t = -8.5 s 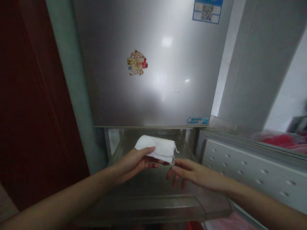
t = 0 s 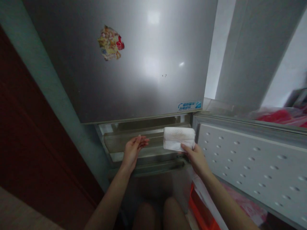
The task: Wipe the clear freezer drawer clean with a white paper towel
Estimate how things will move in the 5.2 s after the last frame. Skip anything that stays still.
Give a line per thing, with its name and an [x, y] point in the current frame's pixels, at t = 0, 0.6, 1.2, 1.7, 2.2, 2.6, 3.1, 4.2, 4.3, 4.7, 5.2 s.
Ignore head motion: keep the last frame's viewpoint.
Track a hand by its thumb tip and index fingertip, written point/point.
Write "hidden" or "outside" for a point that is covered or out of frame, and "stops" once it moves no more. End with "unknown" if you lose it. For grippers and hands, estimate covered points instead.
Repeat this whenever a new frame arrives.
white paper towel: [179, 139] [167, 130] [164, 129] [164, 147] [166, 151] [165, 151] hidden [177, 132] [166, 134] [113, 142] [157, 139]
clear plastic freezer drawer: [149, 139] [147, 134] [147, 133] [147, 134] [148, 133] [148, 134] [147, 133] [142, 139] stops
left hand: [142, 135]/[145, 138] [141, 125]/[144, 131] [141, 122]/[144, 128] [142, 128]/[146, 133] [138, 143]/[139, 144] [142, 126]/[142, 124] [141, 129]/[143, 128] [111, 168]/[114, 163] [104, 169]/[105, 163] [112, 163]/[109, 155] [121, 161]/[107, 151]
right hand: [181, 144]/[180, 142] [171, 134]/[170, 133] [167, 130]/[167, 131] [167, 148]/[166, 148] [167, 148]/[170, 145] [168, 150]/[170, 148] unknown

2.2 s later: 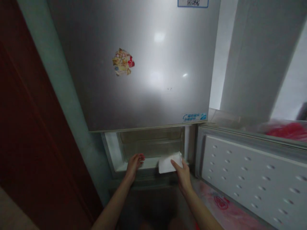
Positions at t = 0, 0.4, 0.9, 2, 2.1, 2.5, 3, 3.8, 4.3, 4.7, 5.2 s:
white paper towel: [170, 163] [170, 163] hidden [182, 143] [171, 146] [118, 151] [162, 150] [131, 153] [134, 153] [185, 150] [151, 151]
clear plastic freezer drawer: [152, 143] [152, 144] [152, 143] [148, 150] stops
left hand: [142, 154]/[143, 155] [146, 136]/[146, 133] [145, 139]/[147, 138] [114, 180]/[117, 174] [107, 181]/[108, 174] [115, 174]/[113, 165] [124, 172]/[111, 160] [123, 169]/[113, 159] unknown

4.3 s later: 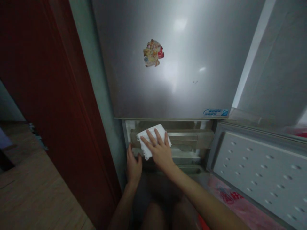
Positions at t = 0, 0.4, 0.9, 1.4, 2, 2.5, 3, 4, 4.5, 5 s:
white paper towel: [154, 140] [202, 143] [169, 141] [140, 139] [209, 138] [161, 137] [140, 137] [184, 137] [134, 135] [173, 141]
right hand: [150, 147]/[142, 137] [201, 152]/[195, 137] [166, 147]/[159, 135] [136, 147]/[128, 138] [209, 150]/[201, 131] [158, 143]/[150, 131] [134, 144]/[128, 133] [182, 144]/[173, 130] [128, 140]/[122, 132] [170, 147]/[161, 137]

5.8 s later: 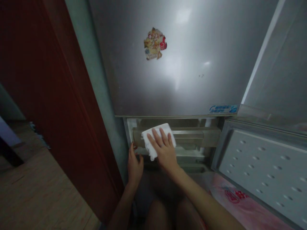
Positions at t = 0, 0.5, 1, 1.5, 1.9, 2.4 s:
white paper towel: [158, 139] [158, 139] [209, 137] [160, 139] [145, 142] [146, 138]
left hand: [140, 154]/[133, 143] [139, 155]/[133, 143] [139, 154]/[133, 142] [138, 155]/[133, 144] [131, 153]/[131, 147] [132, 154]/[135, 149]
right hand: [155, 147]/[148, 135] [156, 146]/[147, 136] [211, 151]/[204, 130] [160, 146]/[150, 134] [142, 150]/[133, 143] [144, 147]/[134, 140]

